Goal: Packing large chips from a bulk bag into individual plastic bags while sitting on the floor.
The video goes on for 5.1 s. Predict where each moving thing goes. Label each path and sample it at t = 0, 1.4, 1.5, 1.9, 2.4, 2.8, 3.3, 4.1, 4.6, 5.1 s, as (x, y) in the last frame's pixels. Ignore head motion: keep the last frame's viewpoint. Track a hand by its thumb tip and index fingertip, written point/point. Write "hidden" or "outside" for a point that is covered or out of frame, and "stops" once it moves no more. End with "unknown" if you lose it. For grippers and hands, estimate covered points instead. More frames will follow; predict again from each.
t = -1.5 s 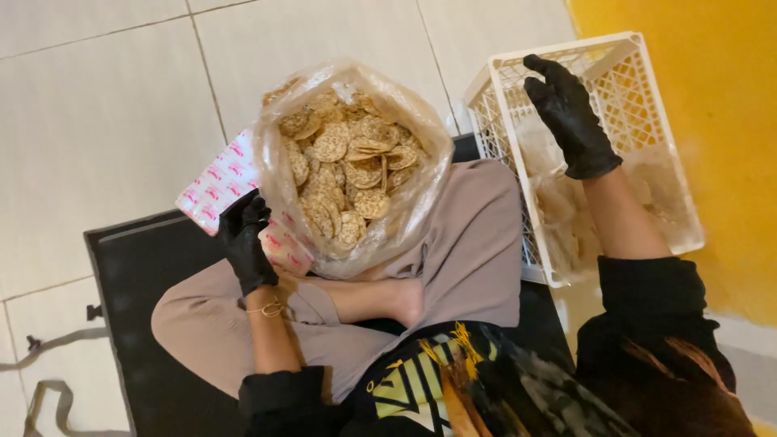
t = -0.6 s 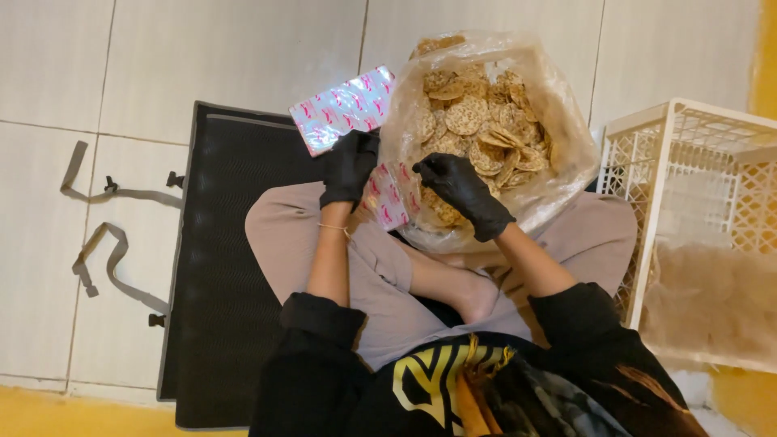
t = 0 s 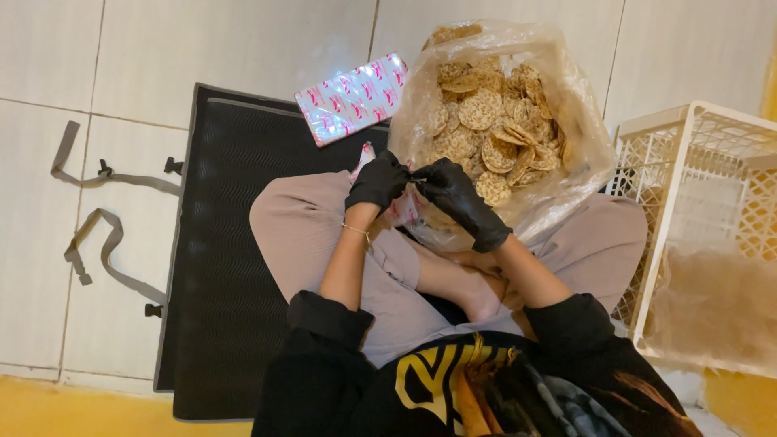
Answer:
small clear plastic bag: hidden hidden hidden hidden (418, 172) (419, 174) (443, 172) (453, 192) (470, 208) (483, 210)
left hand: (416, 175)/(402, 171) (413, 168)/(400, 174) (411, 165)/(407, 164) (412, 179)/(399, 177) (411, 168)/(397, 172) (412, 167)/(399, 162) (443, 167)/(434, 144) (442, 167)/(441, 148) (462, 181)/(450, 185) (456, 176)/(456, 184)
right hand: (414, 185)/(413, 174) (408, 181)/(415, 181) (412, 176)/(421, 162) (414, 177)/(424, 180) (442, 158)/(437, 162) (436, 172)/(434, 173) (470, 155)/(463, 160) (477, 180)/(471, 182) (481, 198)/(483, 199) (512, 215)/(513, 227)

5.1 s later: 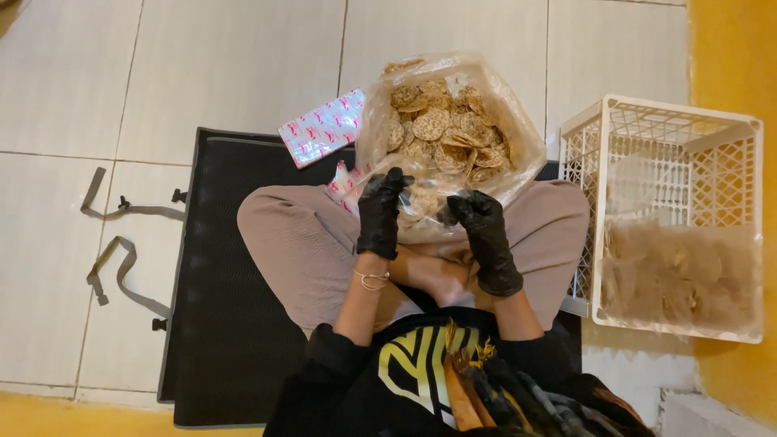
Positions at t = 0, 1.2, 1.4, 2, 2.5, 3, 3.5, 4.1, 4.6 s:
small clear plastic bag: (425, 197) (461, 177) (473, 186) (474, 208) (465, 193) (466, 208) (446, 213) (439, 227) (433, 234)
left hand: (398, 171)/(400, 178) (432, 181)/(409, 162) (494, 223)/(476, 188) (474, 210)/(453, 186) (435, 204)/(434, 177) (443, 199)/(444, 192) (434, 212)/(432, 207) (424, 212)/(421, 215) (423, 215)/(417, 225)
right hand: (449, 198)/(453, 210) (496, 190)/(499, 198) (479, 191)/(479, 200) (493, 211)/(487, 205) (474, 198)/(488, 194) (493, 198)/(491, 197) (462, 212)/(471, 199) (455, 208)/(455, 227) (437, 236)/(436, 242)

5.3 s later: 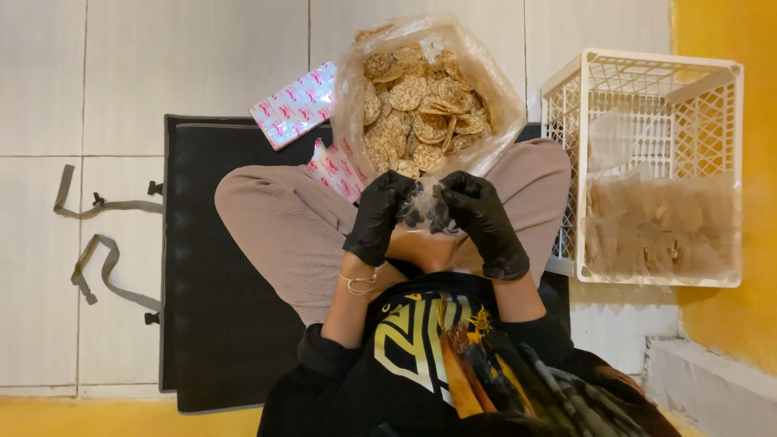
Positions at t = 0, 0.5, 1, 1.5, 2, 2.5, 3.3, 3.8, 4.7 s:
small clear plastic bag: (425, 204) (414, 209) (423, 209) (426, 205) (428, 202) (434, 176) (413, 168) (431, 170) (436, 177)
left hand: (405, 180)/(406, 184) (396, 182)/(397, 188) (390, 188)/(401, 185) (410, 194)/(407, 193) (399, 201)/(404, 182) (432, 196)/(417, 166) (385, 179)/(373, 167) (407, 190)/(410, 182) (415, 194)/(420, 179)
right hand: (444, 193)/(441, 189) (429, 216)/(428, 203) (442, 206)/(442, 190) (476, 200)/(456, 169) (467, 205)/(446, 151) (437, 190)/(459, 149) (430, 182)/(443, 181) (452, 207)/(458, 170) (458, 190)/(443, 182)

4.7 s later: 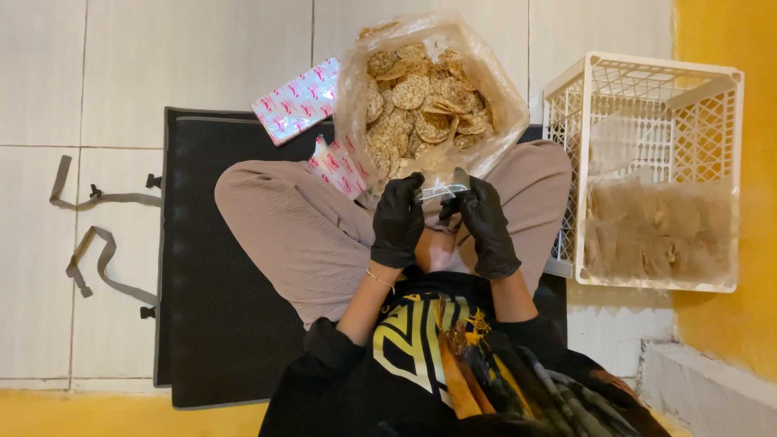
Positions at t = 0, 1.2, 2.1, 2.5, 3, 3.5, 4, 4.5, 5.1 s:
small clear plastic bag: (437, 176) (419, 171) (427, 178) (421, 175) (422, 167) (431, 147) (425, 147) (415, 140) (414, 171)
left hand: (415, 192)/(420, 177) (391, 173)/(387, 167) (411, 183)/(410, 162) (409, 190)/(404, 168) (415, 189)/(393, 155) (418, 184)/(406, 161) (431, 195)/(427, 180) (435, 189)/(421, 177) (376, 154)/(374, 145)
right hand: (459, 189)/(444, 181) (437, 198)/(446, 178) (436, 185)/(447, 182) (443, 182)/(452, 153) (430, 196)/(437, 166) (426, 193)/(426, 181) (420, 179)/(413, 162) (413, 174)/(397, 156) (424, 193)/(388, 182)

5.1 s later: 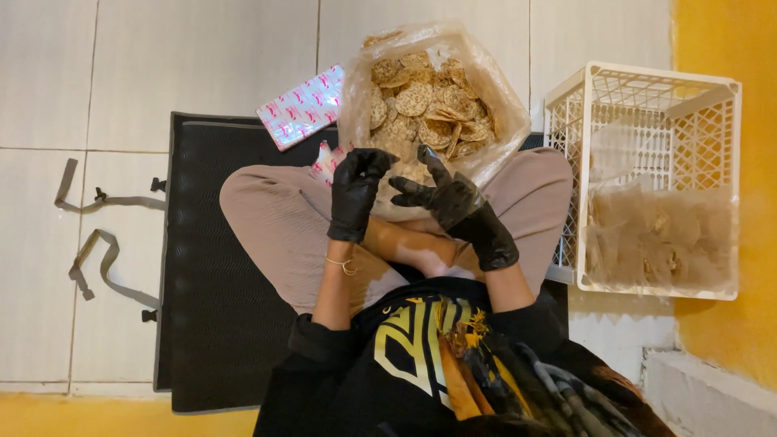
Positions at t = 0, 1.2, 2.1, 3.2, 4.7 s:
small clear plastic bag: (419, 176) (388, 169) (392, 156) stops
small stack of round chips: hidden hidden (454, 107) (476, 113) (464, 106)
left hand: (381, 159)/(380, 150) (358, 160)/(325, 146) (382, 163)/(384, 150) (397, 177)/(385, 148) (392, 180)/(377, 154)
right hand: (428, 197)/(392, 187) (434, 208)/(417, 159) (478, 107)/(472, 95) (469, 103)/(479, 94) (470, 108)/(476, 92)

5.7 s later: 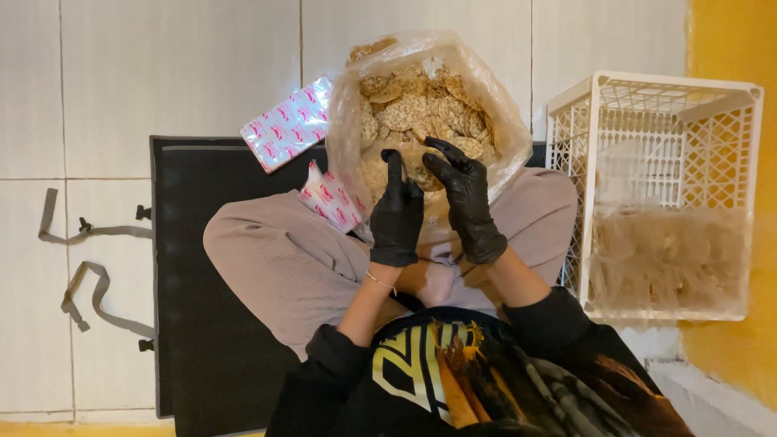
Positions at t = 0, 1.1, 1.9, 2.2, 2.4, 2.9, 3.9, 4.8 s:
small clear plastic bag: (402, 174) (418, 176) (428, 188) (429, 186) (432, 195) stops
small stack of round chips: (427, 163) (432, 166) (423, 184) (422, 185) (421, 194) (419, 200) (417, 212) (412, 207)
left hand: (408, 181)/(401, 157) (377, 190)/(393, 171) (396, 192)/(396, 170) (405, 209)/(400, 181) (408, 211)/(406, 183) (392, 196)/(397, 185) (402, 197)/(398, 183) (392, 195)/(393, 176)
right hand: (424, 152)/(428, 137) (436, 143)/(433, 132) (441, 186)/(440, 155) (449, 187)/(446, 149) (448, 194)/(441, 159) (469, 205)/(440, 205) (463, 229)/(442, 202) (445, 224)/(438, 189)

